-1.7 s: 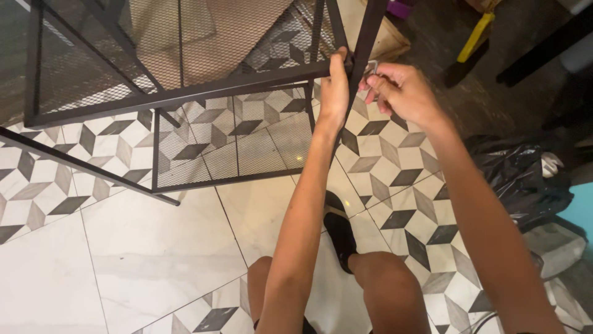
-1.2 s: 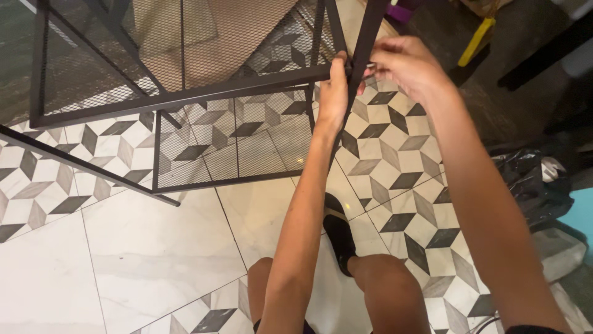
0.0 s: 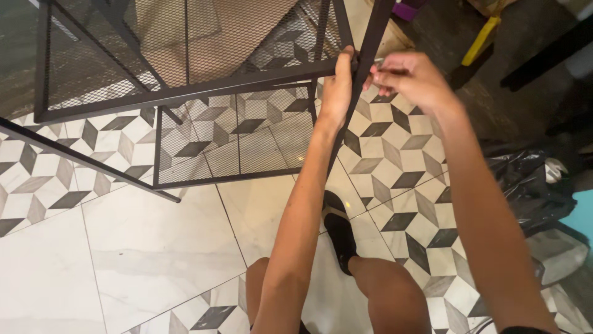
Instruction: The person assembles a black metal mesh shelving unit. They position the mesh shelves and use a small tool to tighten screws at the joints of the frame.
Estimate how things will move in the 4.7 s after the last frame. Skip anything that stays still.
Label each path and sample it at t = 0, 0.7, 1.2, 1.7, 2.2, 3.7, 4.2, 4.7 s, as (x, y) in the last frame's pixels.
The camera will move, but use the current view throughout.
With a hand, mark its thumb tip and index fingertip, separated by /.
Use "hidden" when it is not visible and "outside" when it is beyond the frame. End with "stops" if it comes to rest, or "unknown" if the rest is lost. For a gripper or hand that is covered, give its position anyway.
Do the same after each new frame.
silver L-shaped hex key: (380, 65) (385, 52) (384, 65) (390, 53) (387, 66) (382, 67) (380, 56) (388, 59)
left hand: (348, 48)/(370, 67) (347, 47)/(365, 62) (349, 46)/(371, 67) (354, 51)/(373, 65) (348, 48)/(373, 62) (346, 44)/(372, 53) stops
right hand: (375, 75)/(374, 79) (388, 44)/(388, 42) (382, 81)/(378, 76) (393, 35)/(396, 18) (389, 81)/(384, 75) (384, 80)/(377, 74) (383, 47)/(373, 41) (397, 64)/(394, 60)

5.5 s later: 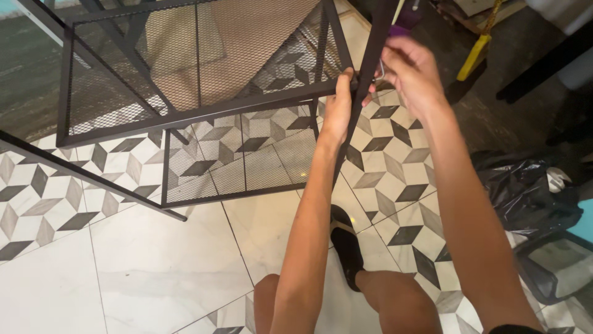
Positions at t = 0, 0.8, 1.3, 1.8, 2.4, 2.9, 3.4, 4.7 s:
silver L-shaped hex key: (383, 70) (383, 85) (385, 65) (383, 87) (382, 77) (394, 74) hidden hidden
black metal mesh shelf: (198, 64) (200, 64) (197, 63) (197, 63) (200, 64) (195, 63) (198, 65) (228, 97)
left hand: (348, 69)/(372, 77) (349, 68)/(373, 75) (347, 67)/(371, 75) (346, 67)/(371, 74) (348, 70)/(371, 78) (341, 70)/(362, 80) (342, 73)/(364, 81) (329, 132)/(333, 128)
right hand: (384, 55)/(381, 47) (379, 101)/(377, 94) (387, 51)/(385, 43) (385, 105)/(383, 97) (384, 65)/(376, 63) (404, 60)/(405, 56) (375, 73)/(377, 78) (355, 149)/(351, 160)

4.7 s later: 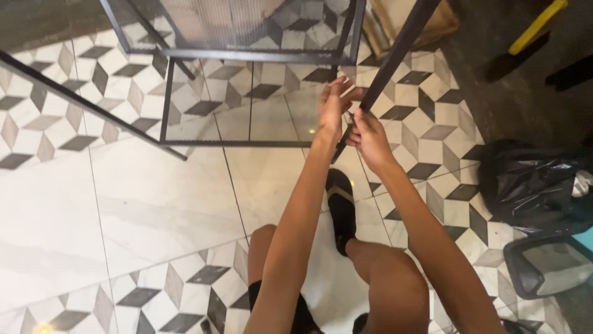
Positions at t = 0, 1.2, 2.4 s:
left hand: (338, 82)/(345, 78) outside outside
right hand: (360, 109)/(352, 120) outside outside

